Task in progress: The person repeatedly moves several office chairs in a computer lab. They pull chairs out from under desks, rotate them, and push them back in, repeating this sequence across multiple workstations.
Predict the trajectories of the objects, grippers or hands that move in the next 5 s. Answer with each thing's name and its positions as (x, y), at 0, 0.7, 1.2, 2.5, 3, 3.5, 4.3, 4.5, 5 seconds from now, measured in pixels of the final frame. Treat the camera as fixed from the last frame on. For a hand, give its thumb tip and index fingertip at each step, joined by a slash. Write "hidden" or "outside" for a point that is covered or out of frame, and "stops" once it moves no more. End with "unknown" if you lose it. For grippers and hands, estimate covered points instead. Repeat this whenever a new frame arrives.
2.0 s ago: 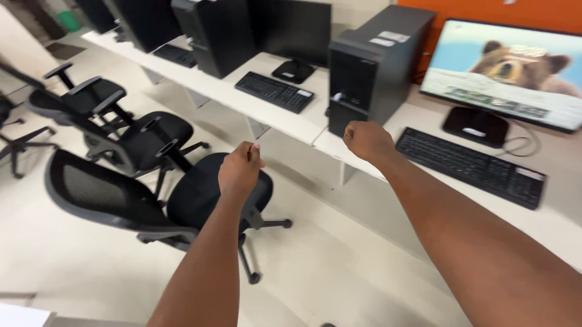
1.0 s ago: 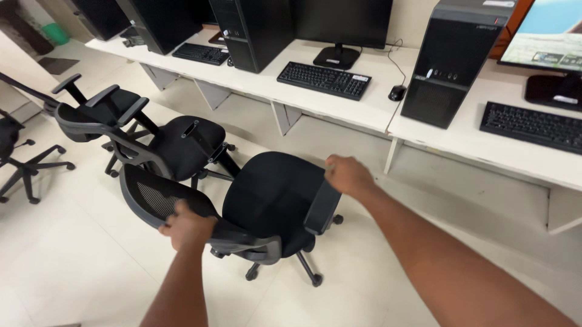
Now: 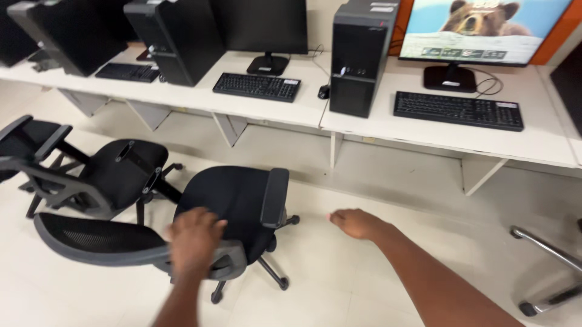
black mesh office chair: (205, 223) (235, 220) (230, 212) (308, 232) (381, 219) (424, 203) (441, 197) (445, 188) (437, 194)
left hand: (223, 224)/(211, 217) (292, 164)/(286, 180) (261, 201)/(258, 218) (404, 239)/(388, 234) (450, 245)/(433, 249) (417, 176)/(408, 186) (418, 164)/(413, 181) (422, 158)/(416, 174) (408, 166)/(401, 183)
right hand: (329, 214)/(334, 215) (361, 207)/(366, 213) (273, 186)/(272, 178) (389, 205)/(378, 198) (474, 206)/(473, 199) (506, 199)/(503, 206) (519, 189)/(515, 197) (521, 178)/(517, 192) (506, 182)/(502, 201)

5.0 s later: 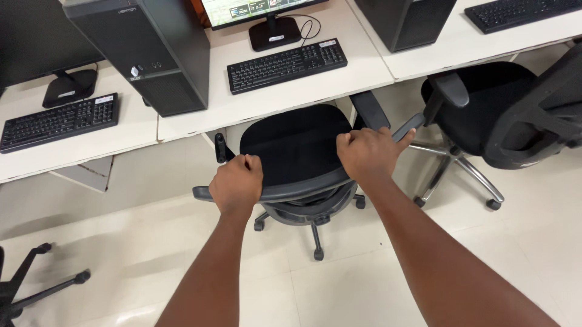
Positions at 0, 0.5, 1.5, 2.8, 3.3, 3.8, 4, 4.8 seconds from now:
black mesh office chair: (302, 168) (306, 162) (175, 199) stops
black mesh office chair: (11, 295) (11, 295) (11, 295) (11, 295) (11, 295) (11, 295) (11, 295) outside
left hand: (250, 157)/(251, 179) (262, 145)/(254, 170) (175, 205)/(169, 196) outside outside outside outside outside
right hand: (352, 134)/(357, 153) (359, 121)/(363, 135) (305, 197)/(315, 195) (46, 189)/(53, 189) outside outside outside outside

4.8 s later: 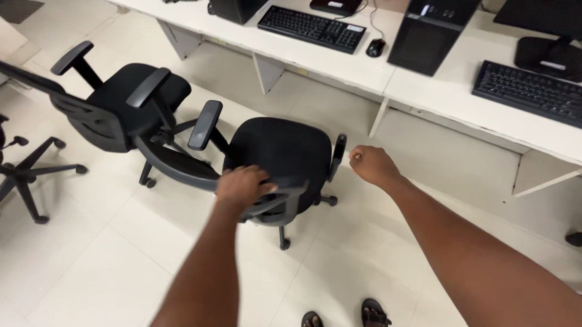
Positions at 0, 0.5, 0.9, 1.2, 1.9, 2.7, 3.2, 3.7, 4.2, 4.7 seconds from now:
black mesh office chair: (268, 173) (268, 168) (270, 175) (285, 179) (355, 186) (445, 194) (472, 190) (481, 196) (482, 189) (467, 185)
left hand: (274, 187)/(265, 179) (238, 191)/(229, 195) (247, 198)/(230, 206) (280, 204)/(267, 214) (380, 217)/(368, 220) (498, 211)/(485, 212) (509, 194)/(501, 199) (508, 187)/(506, 194) (510, 192)/(514, 177) (350, 135)/(346, 133)
right hand: (352, 159)/(352, 161) (311, 153)/(323, 167) (315, 159)/(329, 174) (348, 157)/(363, 179) (465, 168)/(467, 193) outside outside outside outside (486, 122)/(488, 146)

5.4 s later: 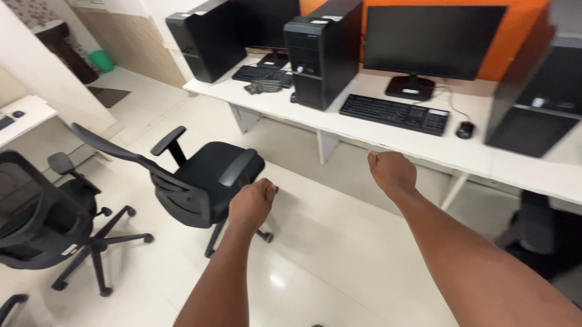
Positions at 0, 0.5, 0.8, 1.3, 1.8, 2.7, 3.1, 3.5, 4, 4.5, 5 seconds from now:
black office chair with armrests: (200, 183) (200, 183) (200, 183) (215, 183) (225, 181) (251, 210) (288, 209) (330, 208) (359, 212) (376, 192) (377, 195)
left hand: (270, 185)/(269, 188) (194, 169)/(196, 170) (147, 173)/(148, 160) (187, 168)/(183, 160) (164, 151)/(164, 158) (225, 177)/(222, 193) (261, 183)/(259, 191) (267, 167)/(265, 176) (305, 146)/(296, 158) (323, 136)/(314, 148) (332, 126)/(328, 141)
right hand: (369, 152)/(378, 174) (293, 124)/(304, 137) (251, 118)/(262, 131) (218, 131)/(229, 145) (229, 133)/(241, 149) (280, 147)/(290, 175) (335, 163)/(340, 192) (405, 180)/(418, 205) (458, 182)/(458, 207) (466, 178)/(469, 197) (487, 180)/(485, 202)

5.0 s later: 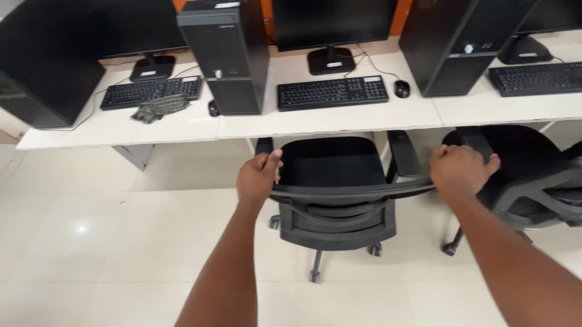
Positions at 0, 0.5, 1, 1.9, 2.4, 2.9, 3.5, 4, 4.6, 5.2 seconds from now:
black office chair with armrests: (335, 193) (338, 178) stops
black mesh office chair: outside outside outside outside outside outside outside (7, 322) (50, 263) (83, 220)
left hand: (279, 151)/(280, 169) (182, 186)/(184, 202) outside/(13, 289) outside outside outside (17, 309)/(3, 316) (43, 279)/(64, 273) outside/(18, 264) (38, 215)/(53, 222)
right hand: (446, 145)/(449, 164) (305, 140)/(319, 160) (135, 170)/(158, 180) outside/(20, 245) (12, 278)/(44, 284) (20, 271)/(50, 276) (2, 255)/(33, 252) (87, 224)/(113, 239) (100, 202)/(125, 222) (138, 175)/(150, 193)

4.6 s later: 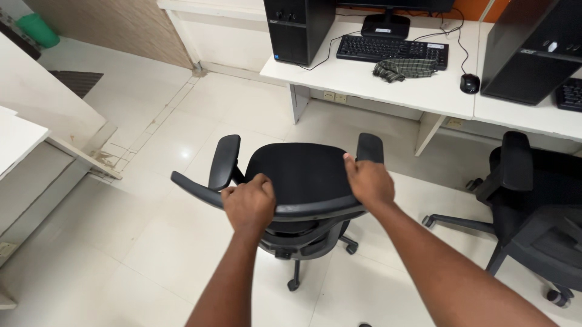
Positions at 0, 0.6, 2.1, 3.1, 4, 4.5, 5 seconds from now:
black mesh office chair: (298, 198) (330, 164) (360, 138) (350, 149) (332, 157) stops
left hand: (263, 181)/(267, 187) (293, 149)/(295, 159) (320, 117)/(322, 127) (326, 126)/(326, 125) (207, 195)/(211, 193) (56, 238)/(70, 233) outside
right hand: (347, 155)/(354, 181) (381, 140)/(381, 161) (412, 115)/(409, 136) (418, 114)/(419, 132) (247, 124)/(265, 137) (99, 164)/(137, 173) outside/(23, 233)

